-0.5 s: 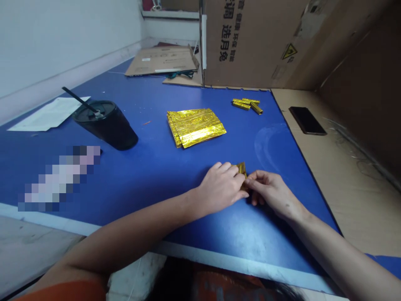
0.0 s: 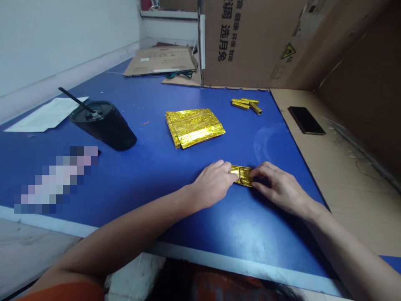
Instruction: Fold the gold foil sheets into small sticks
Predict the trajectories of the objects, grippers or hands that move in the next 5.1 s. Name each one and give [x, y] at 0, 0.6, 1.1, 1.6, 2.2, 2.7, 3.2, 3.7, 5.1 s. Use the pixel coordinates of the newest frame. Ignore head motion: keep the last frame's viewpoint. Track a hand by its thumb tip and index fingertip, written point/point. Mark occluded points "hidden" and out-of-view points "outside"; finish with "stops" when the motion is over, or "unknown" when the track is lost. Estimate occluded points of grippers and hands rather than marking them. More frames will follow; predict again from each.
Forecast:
left hand: [231, 180]/[230, 184] [229, 179]/[229, 181] [227, 174]/[228, 177] [233, 178]/[230, 178] [232, 174]/[231, 179] [233, 171]/[230, 172] [233, 177]/[231, 179] [233, 171]/[233, 175] [230, 171]/[231, 173]
right hand: [256, 182]/[252, 179] [250, 183]/[245, 185] [250, 178]/[247, 180] [249, 177]/[246, 180] [249, 178]/[244, 181] [250, 179]/[248, 182] stops

